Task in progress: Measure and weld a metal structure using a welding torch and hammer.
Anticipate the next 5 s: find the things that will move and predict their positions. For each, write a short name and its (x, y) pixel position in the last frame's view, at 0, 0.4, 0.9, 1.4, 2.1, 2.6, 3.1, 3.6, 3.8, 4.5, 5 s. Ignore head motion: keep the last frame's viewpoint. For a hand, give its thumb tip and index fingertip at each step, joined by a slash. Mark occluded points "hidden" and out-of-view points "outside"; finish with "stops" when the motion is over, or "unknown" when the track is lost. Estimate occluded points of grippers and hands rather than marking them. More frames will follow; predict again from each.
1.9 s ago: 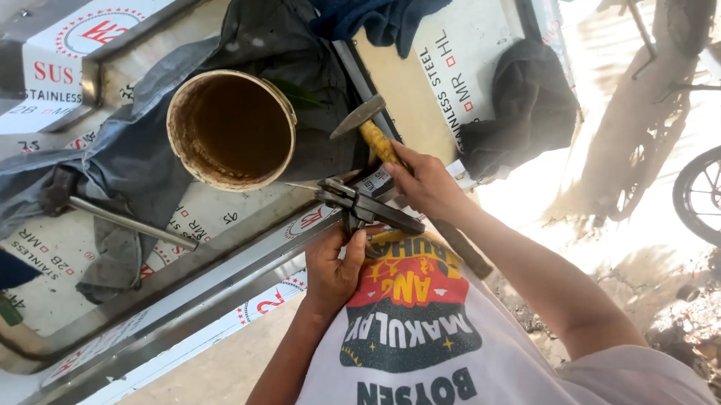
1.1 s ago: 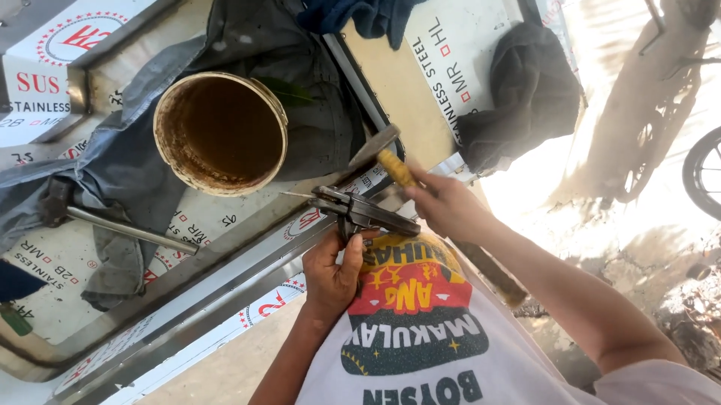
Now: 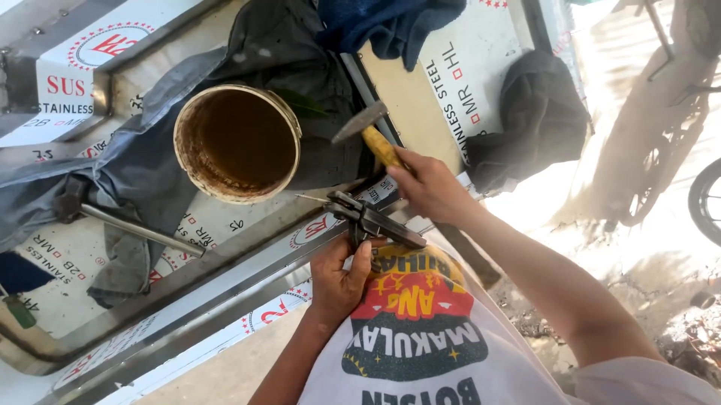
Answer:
yellow-handled chipping hammer: (386, 154) (387, 113) (463, 111) stops
black welding electrode holder: (372, 220) (370, 217) (377, 212) (366, 217) (372, 213) (370, 209) (388, 189) (370, 138) (363, 134) (358, 122) (365, 125)
dark blue rag: (389, 23) (389, 23) (389, 23) outside outside (351, 6) outside stops
left hand: (367, 245)/(378, 241) (367, 241)/(376, 238) (378, 239)/(385, 239) (368, 244)/(375, 243) (373, 240)/(379, 243) (373, 237)/(378, 239) (377, 207)/(386, 214) (344, 159)/(370, 153) (338, 157)/(365, 150) (331, 143)/(358, 142) (359, 156)/(356, 143)
right hand: (392, 171)/(387, 156) (394, 132)/(397, 114) (372, 72)/(339, 42) outside (337, 23)/outside (377, 61)/outside (412, 218)/(396, 177) (394, 179)/(400, 118) (377, 172)/(380, 118) (370, 156)/(376, 106) (373, 153)/(381, 103)

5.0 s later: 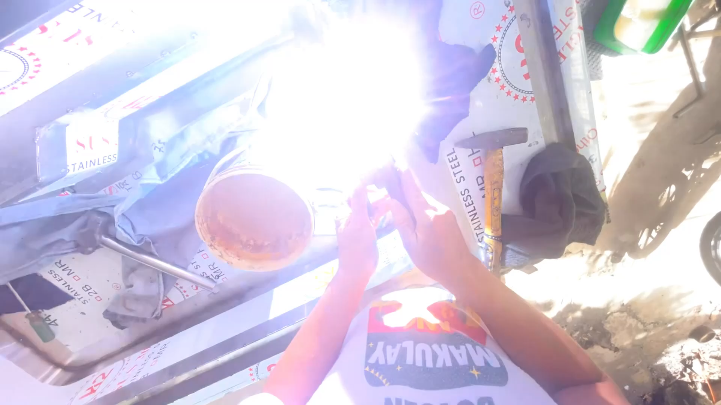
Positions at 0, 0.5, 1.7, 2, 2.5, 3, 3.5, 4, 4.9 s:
black welding electrode holder: (385, 174) (374, 168) (361, 133) (356, 134) (373, 186) (356, 195) (353, 197) (353, 194) (358, 181)
dark blue rag: (442, 79) (442, 79) (442, 79) (442, 79) (442, 79) (398, 29) (393, 35) (395, 22) (398, 26)
left hand: (376, 201)/(372, 184) (347, 180)/(371, 177) (335, 154)/(362, 148) (333, 155)/(356, 162) (319, 185)/(338, 210) (314, 209)/(330, 236) (314, 215)/(334, 244) (317, 218)/(334, 246) (326, 202)/(341, 233)
right hand: (393, 206)/(404, 160) (383, 202)/(395, 154) (371, 169)/(383, 121) (368, 169)/(380, 121) (416, 183)/(415, 156) (391, 88)/(392, 37) (354, 95)/(360, 42) (352, 54)/(359, 9) (358, 66)/outside

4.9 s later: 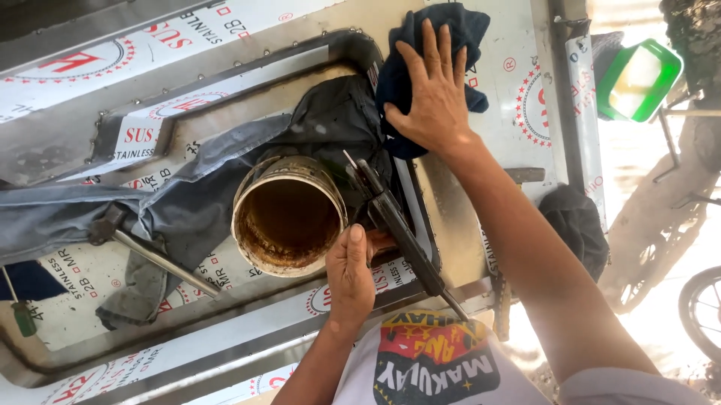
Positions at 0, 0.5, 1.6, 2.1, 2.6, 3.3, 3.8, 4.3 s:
black welding electrode holder: (386, 211) (387, 204) (437, 99) (420, 95) stops
dark blue rag: (434, 73) (422, 78) (437, 39) stops
left hand: (355, 229)/(365, 260) (353, 219)/(363, 250) (396, 148)/(405, 138) (380, 137)/(403, 134) stops
right hand: (392, 104)/(407, 38) (412, 77)/(402, 37) (448, 131)/(449, 96) (427, 124)/(434, 95) stops

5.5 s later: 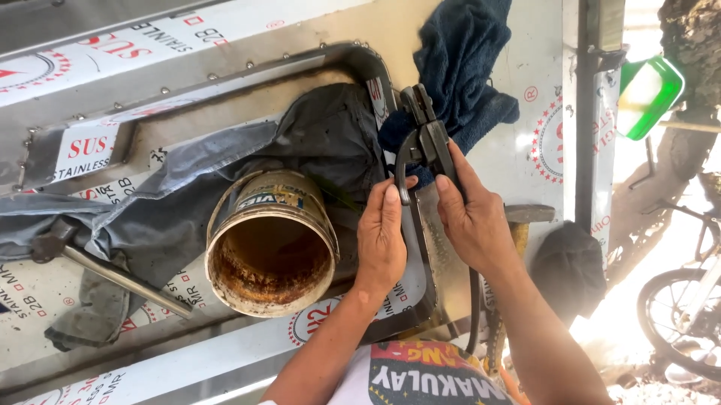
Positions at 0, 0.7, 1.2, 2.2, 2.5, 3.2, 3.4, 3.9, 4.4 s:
black welding electrode holder: (434, 146) (432, 147) (432, 155) (363, 254) (355, 264) (337, 269) (336, 268) (322, 280) (270, 350)
dark blue rag: (458, 77) (458, 77) (458, 77) (415, 97) (411, 102) (402, 120) (401, 134) (395, 98) (416, 188)
left hand: (390, 191)/(412, 181) (392, 194)/(416, 186) (390, 195)/(411, 186) (337, 307)/(358, 272) (332, 317)/(354, 285) (320, 319)/(341, 280) (319, 322)/(340, 283) (304, 334)/(330, 309) outside
right hand: (440, 182)/(450, 143) (440, 180)/(450, 142) (440, 185)/(453, 142) (392, 99)/(401, 45) (393, 107)/(390, 60) (395, 125)/(388, 86) (391, 158)/(395, 105) (378, 103)/(380, 51) (420, 184)/(427, 163)

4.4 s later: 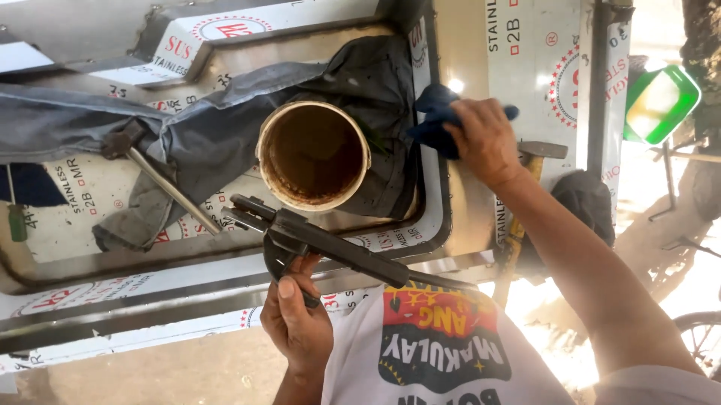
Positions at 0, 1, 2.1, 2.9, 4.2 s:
yellow-handled chipping hammer: (525, 197) (478, 123) (402, 90) (417, 123) (475, 81)
black welding electrode holder: (302, 235) (369, 224) (367, 220) (363, 218) (384, 225)
dark blue rag: (445, 118) (492, 52) stops
left hand: (282, 284)/(313, 296) (348, 263)/(364, 243) (348, 256)/(363, 237) (344, 257)/(361, 239) (366, 263)/(384, 251)
right hand: (447, 124)/(455, 103) (467, 136)/(482, 114) (398, 104)/(410, 72) (413, 133)/(423, 112) (468, 91)/(477, 96)

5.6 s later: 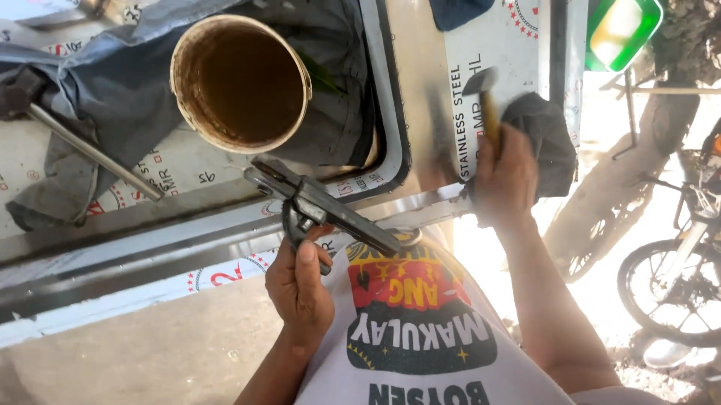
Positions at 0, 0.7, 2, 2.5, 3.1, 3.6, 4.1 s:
black welding electrode holder: (318, 202) (279, 297) (476, 145) hidden hidden hidden hidden
steel-handled hammer: (77, 141) (77, 141) (77, 141) (106, 169) (59, 212) outside outside
left hand: (304, 246)/(320, 221) (285, 344)/(299, 321) (155, 268)/(139, 266) (156, 214)/(149, 217) (61, 289)/(59, 296) outside outside
right hand: (481, 140)/(491, 128) (347, 323)/(301, 287) (456, 173)/(477, 180) (377, 189)/(383, 183) (97, 267)/(98, 258) (18, 328)/(31, 313) (63, 283)/(72, 272)

